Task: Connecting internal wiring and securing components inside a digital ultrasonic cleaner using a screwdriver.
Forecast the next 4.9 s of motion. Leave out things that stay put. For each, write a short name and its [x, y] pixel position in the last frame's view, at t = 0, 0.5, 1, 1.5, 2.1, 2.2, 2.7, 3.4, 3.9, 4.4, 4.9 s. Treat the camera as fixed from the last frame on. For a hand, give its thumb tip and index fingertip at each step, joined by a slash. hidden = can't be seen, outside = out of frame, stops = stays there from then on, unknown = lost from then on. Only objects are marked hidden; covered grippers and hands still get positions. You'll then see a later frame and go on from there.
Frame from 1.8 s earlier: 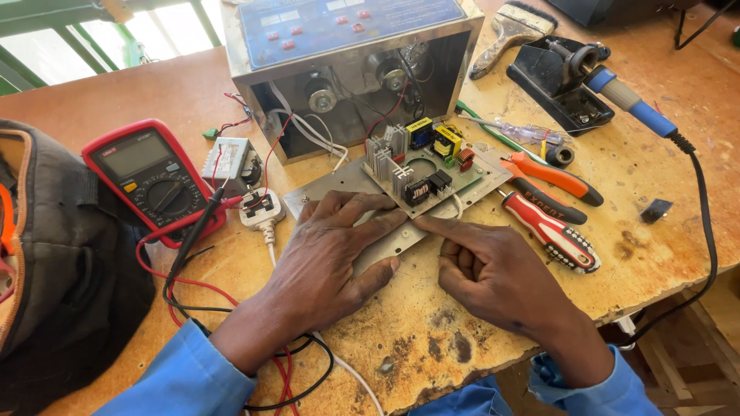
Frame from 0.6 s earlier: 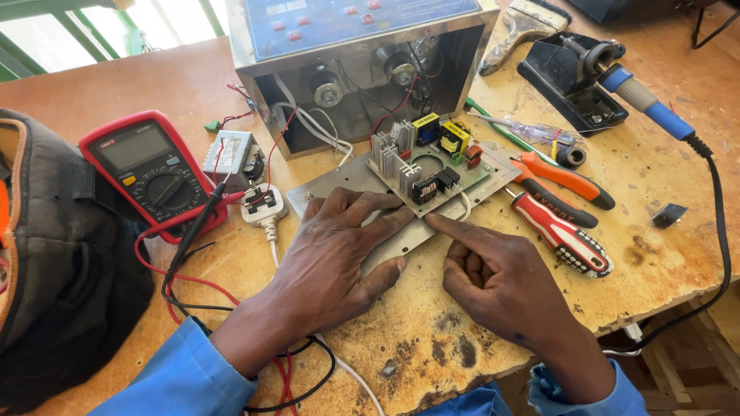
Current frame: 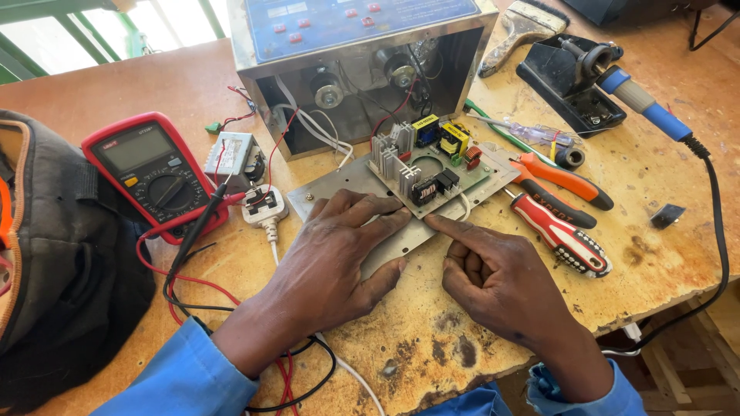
metal base plate with circuit board: [405, 194] [403, 192] [423, 170] [422, 150] [404, 136] [404, 136] [405, 136] [414, 146] [415, 155] stops
left hand: [403, 267]/[412, 217] [370, 266]/[412, 225] [363, 222]/[414, 175] [352, 211]/[409, 159] [340, 183]/[398, 133] [342, 184]/[399, 134] [343, 186]/[398, 140] [349, 202]/[408, 147] [354, 219]/[402, 159] [345, 222]/[400, 157] [346, 225]/[397, 161]
right hand: [448, 266]/[429, 215] [448, 256]/[447, 234] [426, 204]/[446, 193] [406, 171]/[435, 163] [400, 157]/[427, 147] [397, 156]/[423, 147] [393, 151]/[420, 145] [401, 162]/[429, 156] [394, 173]/[435, 176] [400, 175]/[434, 182] [403, 177]/[435, 185]

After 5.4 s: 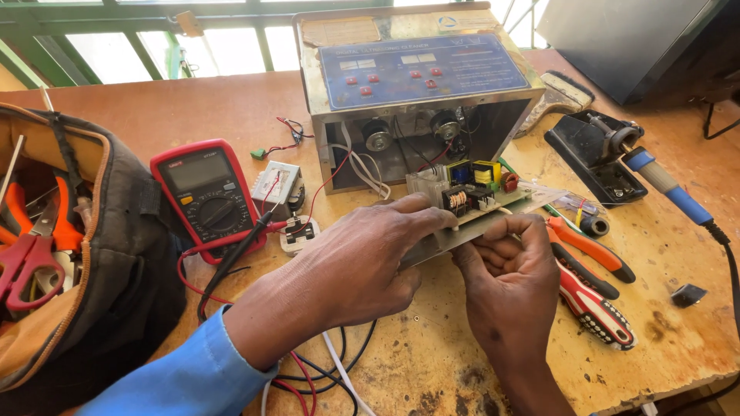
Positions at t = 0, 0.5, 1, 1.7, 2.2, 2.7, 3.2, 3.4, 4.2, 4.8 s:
metal base plate with circuit board: [466, 215] [468, 223] [448, 234] [437, 235] [438, 234] [439, 233] [441, 233] [453, 225] [460, 230] [462, 231]
left hand: [399, 274]/[459, 217] [404, 285]/[455, 235] [438, 306]/[446, 283] [405, 340]/[402, 343] [404, 334]/[407, 335] [411, 334]/[414, 337] [429, 316]/[427, 341] [444, 259]/[438, 279] [442, 249]/[432, 265] [451, 256]/[451, 270]
right hand: [449, 235]/[485, 237] [479, 253]/[494, 243] [475, 242]/[508, 248] [477, 244]/[497, 248] [473, 247]/[488, 250] [472, 250]/[484, 253] [465, 258]/[482, 257] [459, 258]/[483, 258] [457, 262]/[477, 262] [459, 262]/[475, 261]

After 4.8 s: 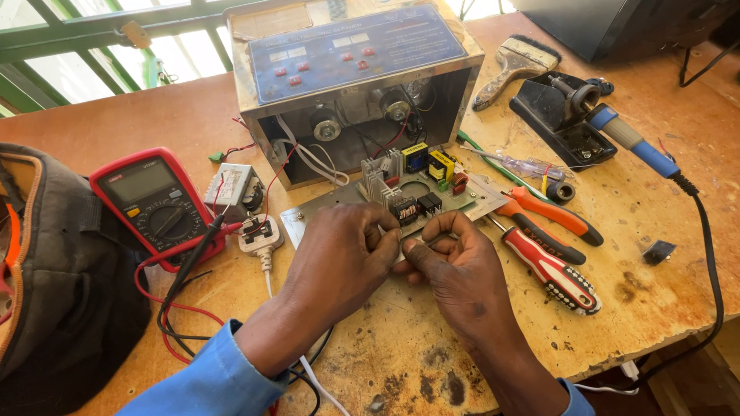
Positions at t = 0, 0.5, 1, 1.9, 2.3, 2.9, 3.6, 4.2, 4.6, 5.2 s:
left hand: [390, 237]/[392, 251] [385, 244]/[369, 269] [401, 245]/[375, 256] [402, 232]/[376, 250] [381, 226]/[361, 242] [403, 232]/[374, 240] [393, 220]/[361, 232] [390, 280]/[395, 239] [359, 289]/[401, 231] [358, 256]/[399, 215]
right hand: [405, 243]/[421, 239] [404, 244]/[422, 240] [403, 244]/[422, 238] [402, 242]/[419, 239] [401, 242]/[420, 240] [403, 242]/[419, 240] [399, 244]/[419, 239] [404, 241]/[423, 238] [403, 242]/[420, 238] [407, 228]/[421, 225]

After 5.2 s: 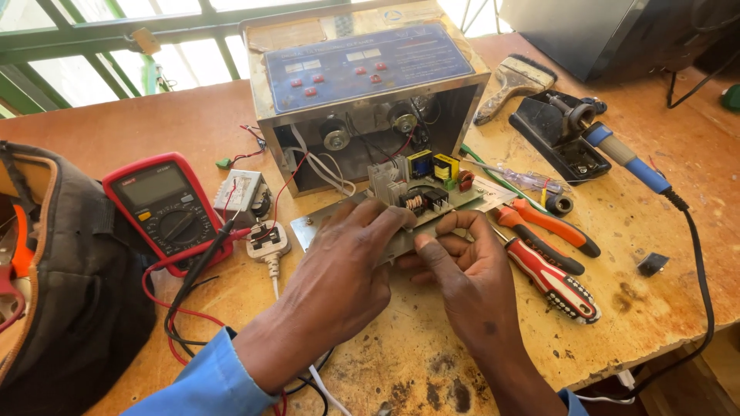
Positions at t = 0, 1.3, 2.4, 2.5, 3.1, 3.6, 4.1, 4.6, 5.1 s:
metal base plate with circuit board: [407, 210] [381, 158] [379, 158] [379, 158] [383, 161] stops
screwdriver with red and white handle: [548, 277] [539, 267] [473, 276] [474, 275] [472, 279] [479, 281] [478, 285] [470, 288] [472, 291]
left hand: [372, 264]/[412, 224] [354, 160]/[377, 142] [351, 155]/[376, 136] [351, 156]/[374, 137] [354, 162]/[379, 141] [351, 169]/[381, 141] [348, 169]/[381, 143] [352, 169]/[382, 140] [354, 172]/[383, 147]
right hand: [419, 237]/[432, 234] [538, 327]/[566, 298] [478, 316]/[499, 290] [478, 317]/[499, 290] [498, 301]/[497, 288] [500, 294]/[479, 319] [510, 295]/[472, 316] [496, 297]/[459, 321] [498, 294]/[457, 320]

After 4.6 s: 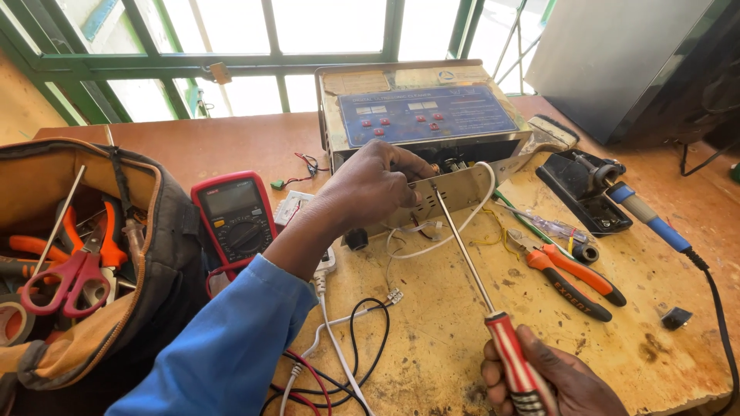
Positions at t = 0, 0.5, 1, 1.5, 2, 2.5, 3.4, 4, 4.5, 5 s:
screwdriver with red and white handle: [498, 321] [501, 324] [495, 323] [495, 320] [500, 311] [496, 317] [494, 317] [496, 320] [513, 309] [504, 311]
left hand: [412, 200]/[436, 178] [414, 203]/[437, 183] [412, 204]/[436, 181] [415, 199]/[436, 178] [413, 195]/[436, 176] [413, 199]/[436, 177] [414, 200]/[436, 179] [416, 198]/[440, 178] [402, 196]/[437, 174] [393, 194]/[431, 174]
right hand: [524, 332]/[487, 353] [528, 329]/[486, 351] [520, 324]/[482, 346] [490, 344]/[491, 342] [508, 327]/[496, 342] [525, 320]/[484, 353] [520, 323]/[482, 347] [521, 323]/[477, 346] [519, 329]/[536, 294] [535, 323]/[490, 330]

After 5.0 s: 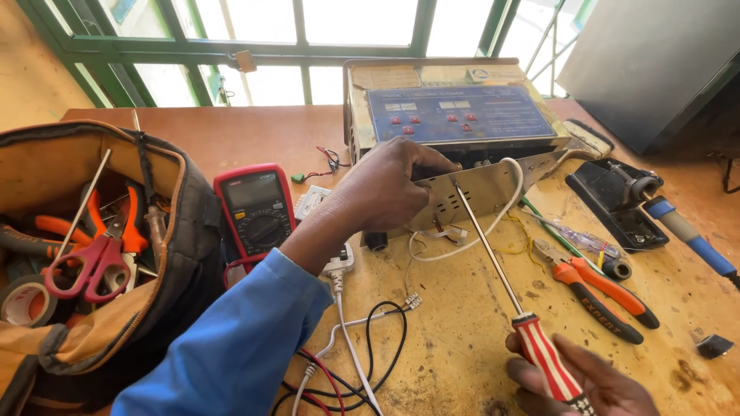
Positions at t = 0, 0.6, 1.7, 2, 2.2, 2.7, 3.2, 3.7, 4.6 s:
metal base plate with circuit board: [461, 195] [462, 198] [460, 198] [462, 199] [462, 200] [472, 202] [506, 195] [486, 207] [460, 239]
screwdriver with red and white handle: [526, 324] [543, 322] [535, 318] [525, 324] [534, 320] [527, 327] [563, 285] [631, 241] [618, 255]
left hand: [419, 196]/[459, 177] [417, 198]/[461, 172] [401, 200]/[459, 175] [406, 195]/[459, 177] [406, 201]/[457, 175] [414, 201]/[466, 180] [442, 201]/[518, 185] [420, 202]/[485, 189] [335, 273]/[442, 240]
right hand: [559, 339]/[510, 343] [584, 343]/[537, 342] [575, 334]/[528, 325] [545, 341]/[543, 320] [553, 316]/[534, 306] [556, 335]/[507, 335] [526, 288]/[499, 269] [584, 244]/[577, 239] [572, 228]/[592, 250]

